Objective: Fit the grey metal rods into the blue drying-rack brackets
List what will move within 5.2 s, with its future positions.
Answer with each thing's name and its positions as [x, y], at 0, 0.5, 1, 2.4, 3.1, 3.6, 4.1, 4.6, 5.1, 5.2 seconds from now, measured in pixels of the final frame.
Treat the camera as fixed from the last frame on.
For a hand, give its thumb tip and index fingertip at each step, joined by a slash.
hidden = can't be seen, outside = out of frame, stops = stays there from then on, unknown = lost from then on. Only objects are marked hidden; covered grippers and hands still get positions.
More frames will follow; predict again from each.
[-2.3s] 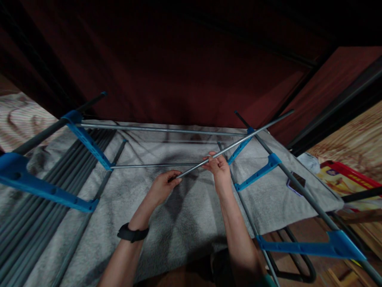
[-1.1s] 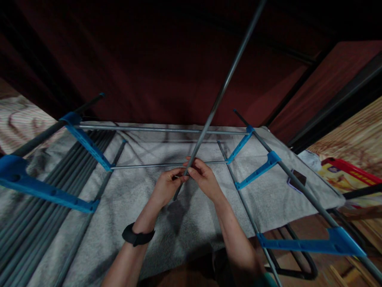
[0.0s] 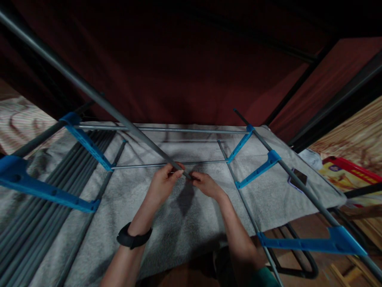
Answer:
grey metal rod: [118, 116] [111, 136] [117, 149] [135, 158] [150, 161] [157, 164] [166, 166] [174, 170] [177, 172] [178, 172]
left hand: [184, 171]/[184, 169] [181, 168]/[180, 165] [183, 166]/[180, 165] [177, 163]/[174, 163] [168, 161]/[167, 162] [165, 162]/[165, 163] [160, 166]/[163, 166] [143, 173]/[143, 172] [139, 176]/[137, 175] [129, 177]/[131, 174]
right hand: [193, 183]/[190, 184] [199, 180]/[196, 178] [199, 175]/[198, 173] [198, 173]/[197, 164] [210, 167]/[206, 164] [198, 169]/[197, 168] [206, 166]/[208, 167] stops

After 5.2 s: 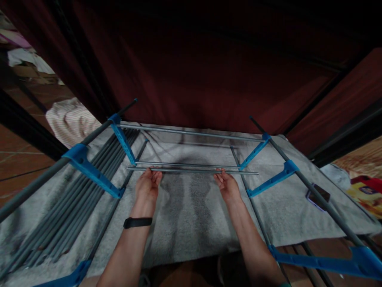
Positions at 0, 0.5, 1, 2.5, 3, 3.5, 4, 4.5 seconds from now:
grey metal rod: [192, 171] [187, 171] [182, 171] [182, 170] [181, 171] [185, 171] [191, 170] [192, 170]
left hand: [150, 170]/[152, 168] [137, 170]/[141, 169] [132, 173]/[137, 171] [128, 173]/[129, 170] unknown
right hand: [220, 172]/[223, 171] [226, 173]/[226, 171] [232, 171]/[231, 169] [235, 166]/[234, 168] [233, 170]/[234, 169] [231, 170]/[231, 169] stops

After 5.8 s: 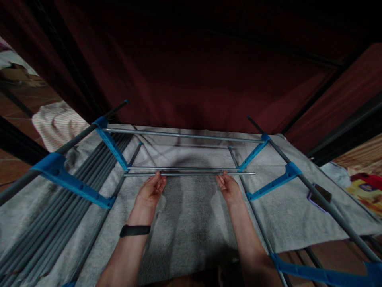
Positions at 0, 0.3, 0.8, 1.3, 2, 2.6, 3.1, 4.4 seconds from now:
grey metal rod: [189, 175] [188, 175] [186, 176] [186, 176] [185, 177] [184, 177] [185, 176] [178, 180]
left hand: [159, 176]/[157, 175] [165, 177]/[165, 174] [166, 178]/[166, 174] [167, 178]/[167, 174] [174, 179]/[173, 175] [176, 180]/[175, 177] [189, 179]/[190, 180] [180, 183]/[183, 178]
right hand: [222, 173]/[227, 175] [221, 173]/[225, 174] [217, 175]/[221, 175] [213, 175]/[217, 176] [212, 174]/[215, 176] [210, 174]/[213, 176] [211, 173]/[213, 175] [217, 175]/[220, 174]

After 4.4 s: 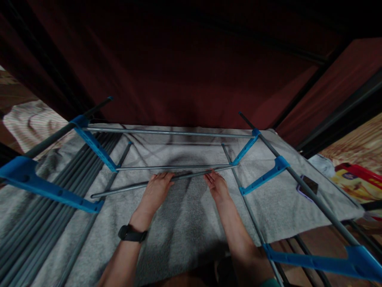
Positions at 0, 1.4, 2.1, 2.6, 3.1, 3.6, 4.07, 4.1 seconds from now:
grey metal rod: [170, 179] [177, 178] [179, 180] [182, 180] [177, 180] [179, 174] stops
left hand: [172, 182]/[175, 177] [173, 183]/[180, 178] [175, 185]/[183, 177] [175, 184]/[180, 180] [173, 183]/[178, 180] [182, 188]/[184, 187] [174, 187]/[178, 177] [174, 187]/[178, 177]

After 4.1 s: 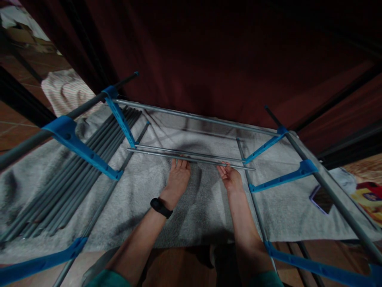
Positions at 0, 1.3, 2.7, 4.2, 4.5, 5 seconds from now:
grey metal rod: [190, 159] [188, 159] [188, 159] [183, 152] stops
left hand: [186, 170]/[190, 162] [177, 157]/[176, 157] [169, 157]/[167, 158] [164, 153]/[163, 152] [166, 154]/[165, 151] [167, 152]/[166, 151]
right hand: [226, 166]/[227, 164] [225, 164]/[226, 163] [228, 163]/[229, 164] [229, 152]/[233, 153] stops

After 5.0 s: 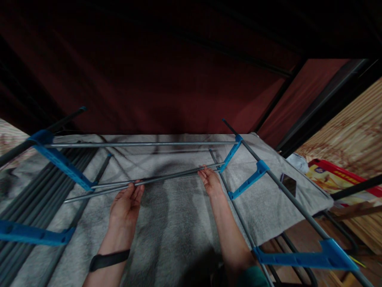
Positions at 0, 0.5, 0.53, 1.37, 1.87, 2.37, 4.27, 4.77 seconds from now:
grey metal rod: [153, 181] [149, 177] [149, 178] [154, 178] [147, 175] [154, 174] [152, 179] [153, 179]
left hand: [134, 187]/[131, 187] [132, 179]/[129, 182] [132, 179]/[129, 182] [131, 176]/[132, 180] [124, 177]/[131, 177] [107, 177]/[108, 178] unknown
right hand: [203, 167]/[206, 168] [207, 167]/[209, 169] [208, 168]/[211, 169] [181, 178]/[175, 169] [118, 173]/[107, 169] [87, 181]/[71, 174] [171, 179]/[165, 180] [173, 179]/[166, 177]

